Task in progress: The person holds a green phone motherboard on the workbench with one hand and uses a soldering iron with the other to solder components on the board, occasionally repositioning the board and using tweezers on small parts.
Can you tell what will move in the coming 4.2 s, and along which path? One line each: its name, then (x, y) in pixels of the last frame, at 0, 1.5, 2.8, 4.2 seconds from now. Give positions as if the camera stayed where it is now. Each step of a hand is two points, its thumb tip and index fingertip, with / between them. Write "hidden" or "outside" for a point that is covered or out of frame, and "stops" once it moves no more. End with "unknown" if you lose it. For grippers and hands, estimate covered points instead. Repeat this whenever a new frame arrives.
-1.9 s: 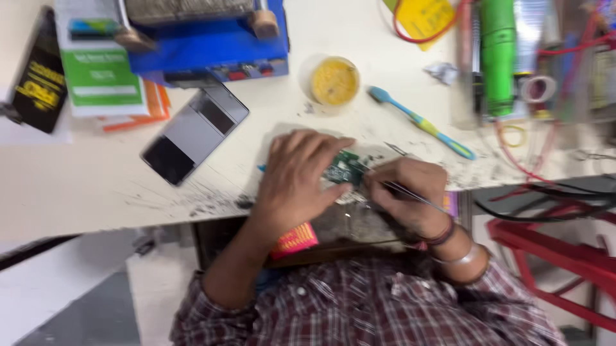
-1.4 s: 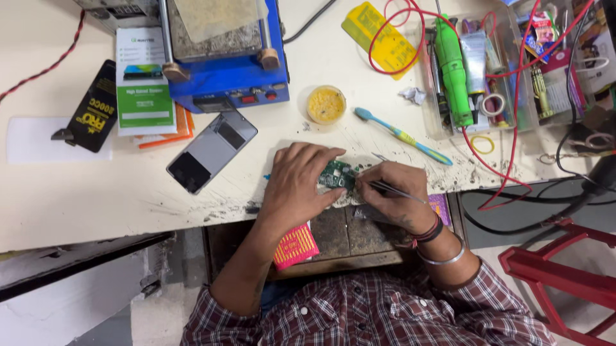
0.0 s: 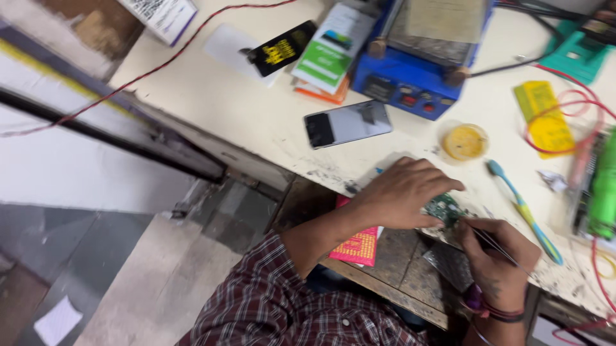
metal tweezers: (496, 245) (493, 222) (486, 219) (484, 223)
green phone motherboard: (443, 209) (450, 191) (446, 188) (445, 191)
left hand: (437, 228)/(460, 186) (444, 206)/(462, 172) (439, 204)/(456, 171) (439, 206)/(456, 176)
right hand: (464, 224)/(470, 222) (465, 206)/(471, 204) (458, 205)/(464, 203) (458, 210)/(464, 207)

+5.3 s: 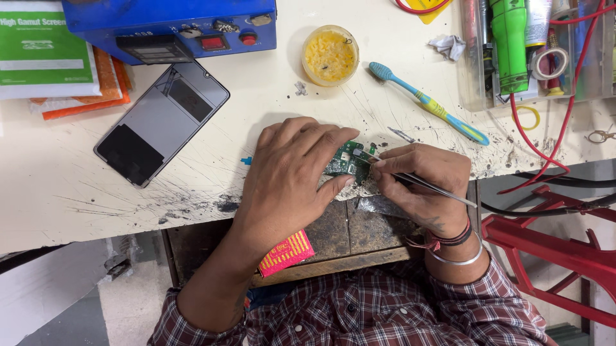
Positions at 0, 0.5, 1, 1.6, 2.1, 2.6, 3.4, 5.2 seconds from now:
metal tweezers: (420, 181) (419, 179) (421, 179) (423, 190) (426, 185) (443, 177) (449, 172) hidden
green phone motherboard: (347, 161) (347, 160) (348, 160) (348, 184) (365, 199) (405, 186) (400, 197) (381, 216)
left hand: (350, 183)/(350, 130) (347, 181)/(349, 130) (348, 181)/(351, 128) (345, 204)/(350, 152) (361, 222)/(369, 161) (403, 212)/(411, 148) (400, 222)/(405, 156) (381, 238)/(382, 180)
right hand: (378, 172)/(382, 166) (377, 170)/(383, 165) (378, 170)/(383, 165) (381, 191)/(385, 190) (404, 207)/(406, 204) (445, 200)/(448, 197) (451, 193)/(456, 189) outside

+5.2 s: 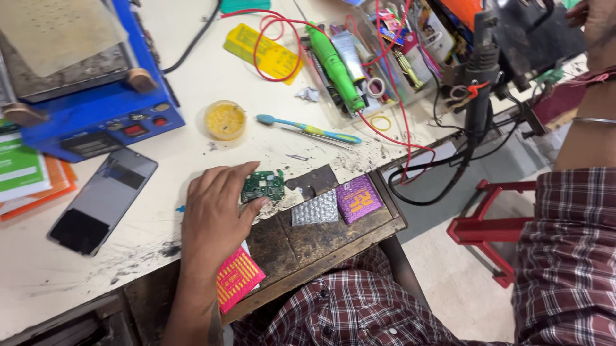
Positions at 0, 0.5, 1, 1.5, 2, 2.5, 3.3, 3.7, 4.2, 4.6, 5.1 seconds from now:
green soldering iron: hidden hidden (415, 163) (359, 141) (353, 135) (357, 135) (358, 138) (367, 143) (366, 160) (359, 165) (355, 163)
green phone motherboard: (262, 186) (254, 193) (253, 191) (249, 186) (249, 179) (255, 172) (262, 172) (269, 172) (272, 175) (269, 177) (266, 176)
left hand: (268, 202)/(252, 163) (261, 209)/(244, 170) (258, 207)/(239, 165) (253, 201)/(234, 159) (255, 195)/(235, 154) (263, 189)/(243, 148) (269, 187)/(250, 147) (274, 187)/(258, 148) (279, 192)/(262, 153) (275, 193)/(258, 155) (271, 193)/(255, 157)

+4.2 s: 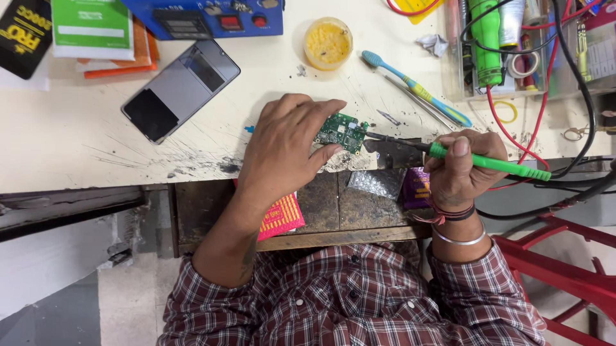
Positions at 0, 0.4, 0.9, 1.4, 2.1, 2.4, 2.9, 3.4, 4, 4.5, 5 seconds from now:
green soldering iron: (460, 155) (447, 157) (443, 153) stops
right hand: (464, 141)/(460, 146) (447, 142)/(444, 148) (444, 138)/(440, 144) (445, 139)/(438, 146) (445, 136)/(439, 145) stops

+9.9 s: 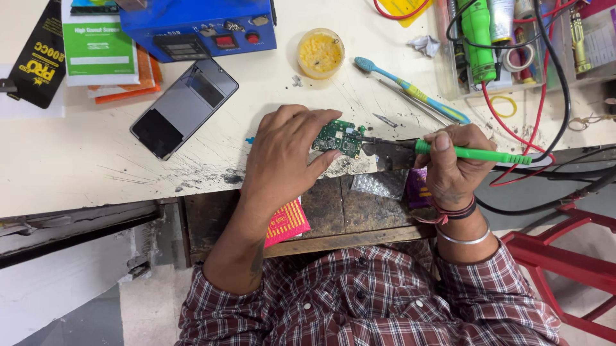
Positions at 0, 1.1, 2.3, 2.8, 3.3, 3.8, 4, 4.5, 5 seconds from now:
right hand: (444, 134)/(440, 144) (442, 133)/(437, 143) (442, 130)/(435, 142) (449, 128)/(441, 138) (452, 128)/(444, 138) stops

